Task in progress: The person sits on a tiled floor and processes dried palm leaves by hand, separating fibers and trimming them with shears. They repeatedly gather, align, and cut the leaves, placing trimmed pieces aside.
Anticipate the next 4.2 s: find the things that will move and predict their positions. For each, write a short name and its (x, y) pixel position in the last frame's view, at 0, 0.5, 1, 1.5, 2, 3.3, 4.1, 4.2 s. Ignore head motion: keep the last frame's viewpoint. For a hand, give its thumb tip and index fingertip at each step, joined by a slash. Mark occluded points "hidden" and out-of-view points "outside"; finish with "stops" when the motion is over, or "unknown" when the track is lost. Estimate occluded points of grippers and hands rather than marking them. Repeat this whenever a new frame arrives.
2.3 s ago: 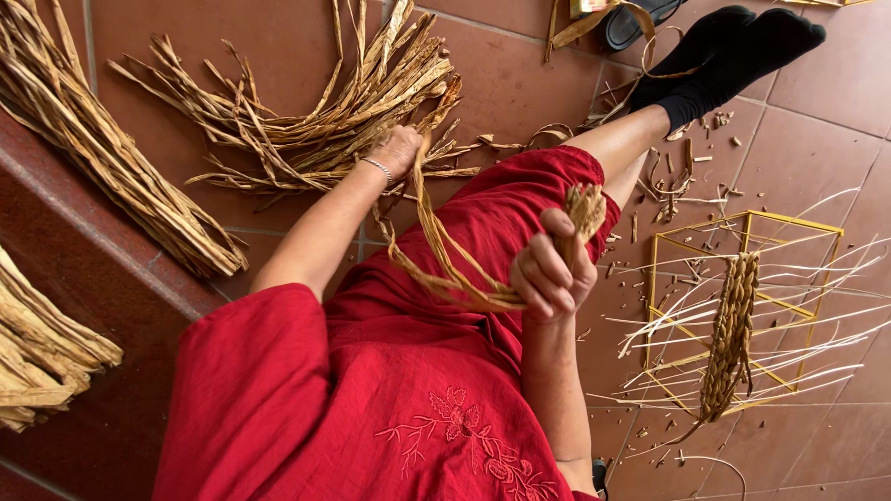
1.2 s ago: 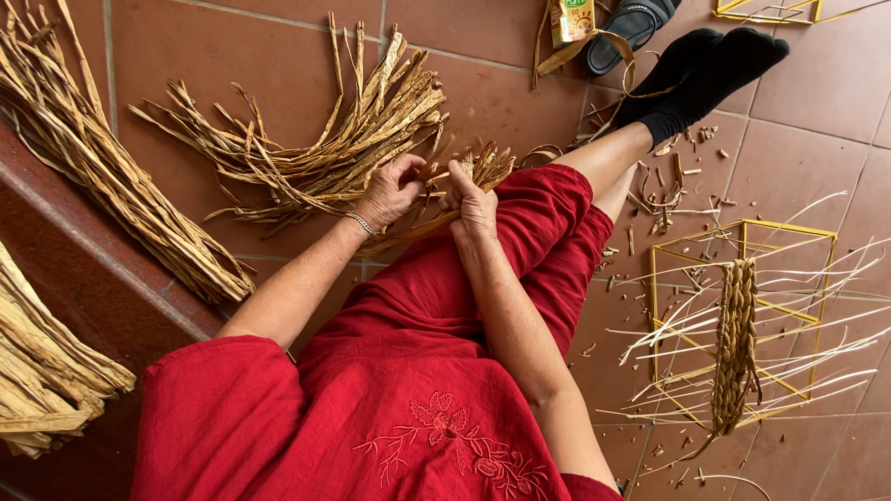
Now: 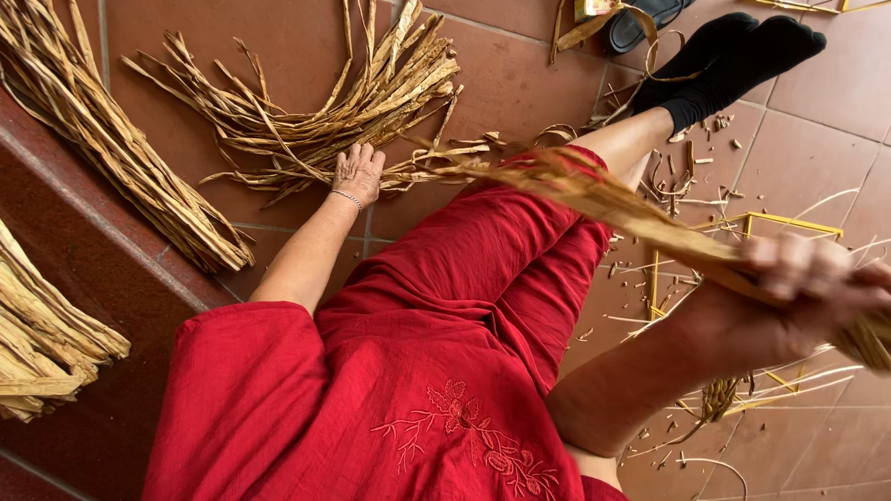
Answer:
thick bundle of dried leaf strips: (696, 250) (705, 251) (529, 255) (452, 228) (436, 203) (448, 197) (561, 321) (525, 300)
left hand: (378, 178)/(385, 151) (368, 170)/(385, 152) (383, 114)/(376, 102) (387, 116)/(377, 113) (404, 148)/(415, 144) (421, 187)/(431, 174) (375, 173)/(380, 167) (372, 124)/(382, 143)
right hand: (856, 296)/(848, 270) outside/(885, 277) (627, 178)/(602, 172) (497, 162)/(483, 160) (470, 147)/(460, 139) (480, 154)/(478, 141) (679, 239)/(665, 245) (619, 216)/(601, 217)

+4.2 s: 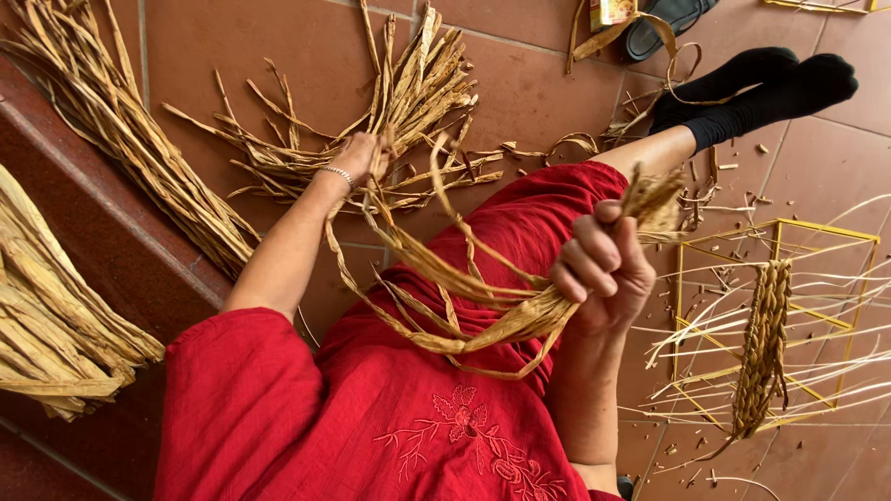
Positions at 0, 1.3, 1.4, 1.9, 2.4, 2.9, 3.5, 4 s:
thick bundle of dried leaf strips: (543, 306) (468, 231) (468, 231) (467, 229) (466, 229) (464, 225) (477, 205) (530, 262)
left hand: (393, 136)/(403, 154) (369, 101)/(363, 83) (370, 97)/(366, 83) (365, 102)/(367, 82) (376, 88)/(383, 78) (375, 106)/(382, 103) (381, 192)/(391, 177) (322, 157)/(330, 144)
right hand: (638, 222)/(619, 224) (508, 184)/(499, 178) (508, 183)/(498, 177) (505, 181)/(495, 175) (505, 182)/(495, 174) (504, 175)/(497, 164) (513, 161)/(516, 149) (609, 196)/(589, 195)

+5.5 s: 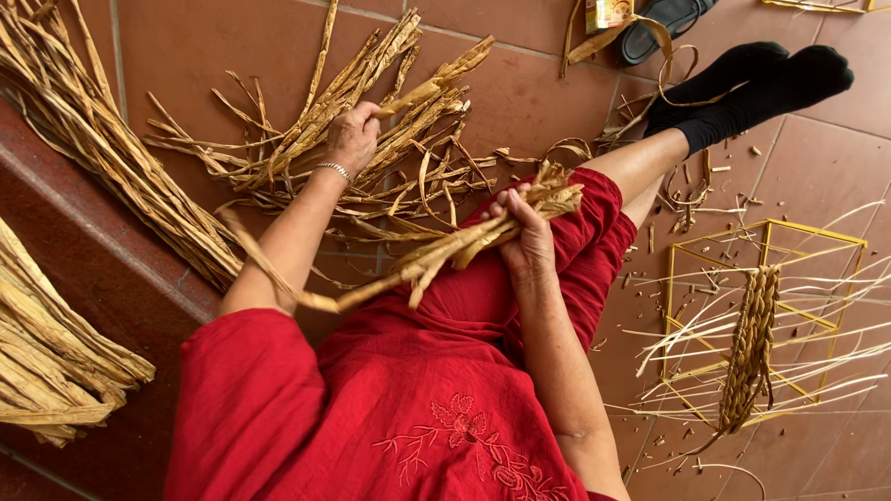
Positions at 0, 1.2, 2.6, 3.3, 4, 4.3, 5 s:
thick bundle of dried leaf strips: (473, 239) (468, 232) (467, 234) (472, 234) (475, 232) (459, 235) (427, 215)
loose pile of dried leaf strips: (341, 146) (334, 149) (342, 150) (341, 154) (344, 146) (339, 146) (322, 148)
left hand: (382, 111)/(390, 107) (375, 151)/(386, 139) (360, 110)/(356, 97) (378, 123)/(376, 113) (393, 119)/(393, 108) (403, 112)/(395, 93) (424, 188)/(434, 176)
right hand: (514, 193)/(521, 184) (529, 195)/(521, 198) (524, 197)/(516, 184) (524, 198)/(516, 188) (519, 198)/(515, 186) (498, 181)/(506, 186) (439, 161)/(445, 142)

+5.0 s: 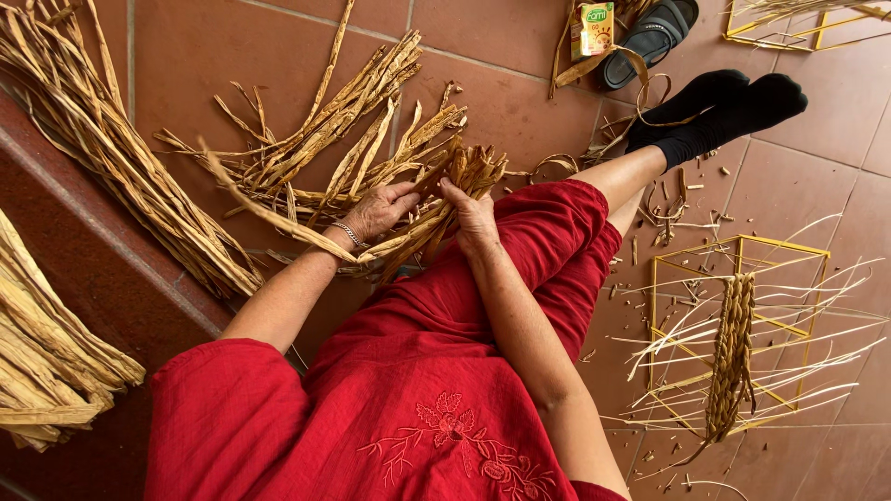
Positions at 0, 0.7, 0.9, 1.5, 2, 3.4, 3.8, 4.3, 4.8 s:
thick bundle of dried leaf strips: (425, 223) (509, 250) (587, 240) (717, 276) (691, 259) (624, 287) (587, 235) (598, 270) (482, 247)
left hand: (422, 197)/(431, 187) (361, 198)/(363, 165) (363, 197)/(348, 161) (405, 152)/(404, 143) (420, 140)/(410, 142) (531, 307)/(564, 271) (490, 186)/(487, 160) (509, 263)/(540, 285) (497, 230)/(511, 218)
right hand: (439, 170)/(444, 154) (547, 234)/(553, 221) (692, 245)/(702, 235) (853, 347)/(848, 330) (832, 325)/(843, 311) (708, 298)/(704, 280) (666, 270)/(689, 253) (601, 271)/(603, 270) (457, 308)/(475, 285)

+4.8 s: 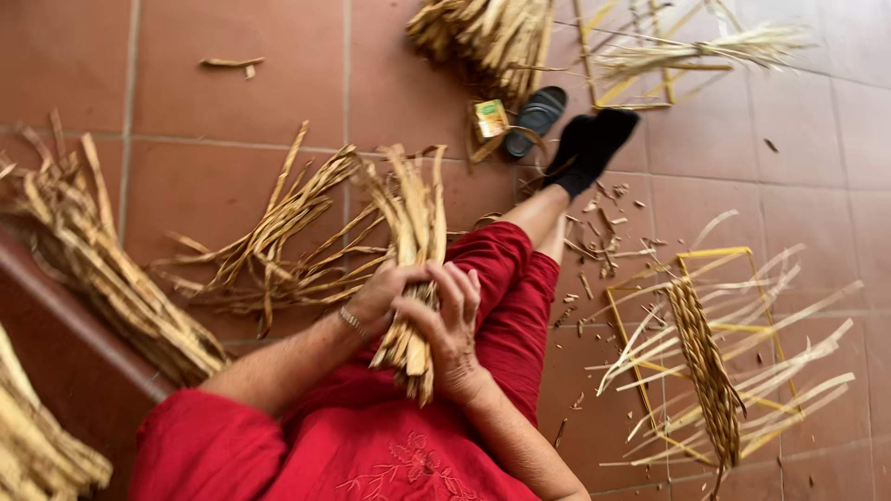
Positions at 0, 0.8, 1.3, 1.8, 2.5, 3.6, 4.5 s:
thick bundle of dried leaf strips: (414, 278) outside outside (4, 428) hidden hidden hidden
slim bundle of dried leaf strips: hidden hidden hidden hidden hidden (325, 204) (485, 276)
left hand: (428, 266)/(441, 256) outside outside (75, 377)/outside outside (346, 214)/(343, 205) (465, 309)/(480, 291)
right hand: (396, 332)/(405, 304) (413, 246)/(411, 228) (416, 253)/(415, 236) (416, 258)/(415, 238) (409, 267)/(410, 248) (405, 271)/(405, 259) (513, 298)/(505, 276)

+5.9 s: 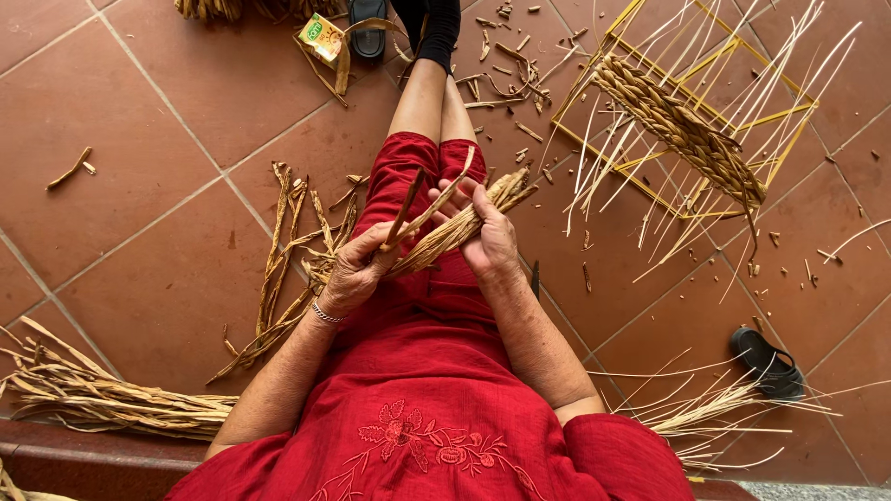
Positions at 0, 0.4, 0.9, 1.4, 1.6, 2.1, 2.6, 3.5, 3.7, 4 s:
loose pile of dried leaf strips: (290, 271) (290, 271) (290, 271) (290, 271) (290, 271) (290, 271) (290, 271) (301, 244) (268, 237) (258, 245)
slim bundle of dried leaf strips: (445, 230) (447, 230) (441, 231) (440, 236) (436, 238) (454, 208) (376, 264) (382, 249) (373, 254) (366, 248)
left hand: (400, 250)/(408, 230) (396, 251)/(404, 232) (402, 238)/(416, 233) (417, 228)/(428, 220) (426, 220)/(435, 214) (389, 259)/(394, 233) (273, 347)/(265, 321) (349, 223)/(343, 220) (321, 210)/(321, 204) (332, 228)/(333, 219)
right hand: (486, 186)/(467, 180) (478, 187)/(469, 178) (472, 186)/(465, 177) (456, 198)/(452, 190) (451, 198)/(442, 186) (530, 127)/(505, 134) (392, 164)/(379, 166) (394, 184)/(381, 193) (384, 182)/(372, 187) (366, 190)/(357, 183)

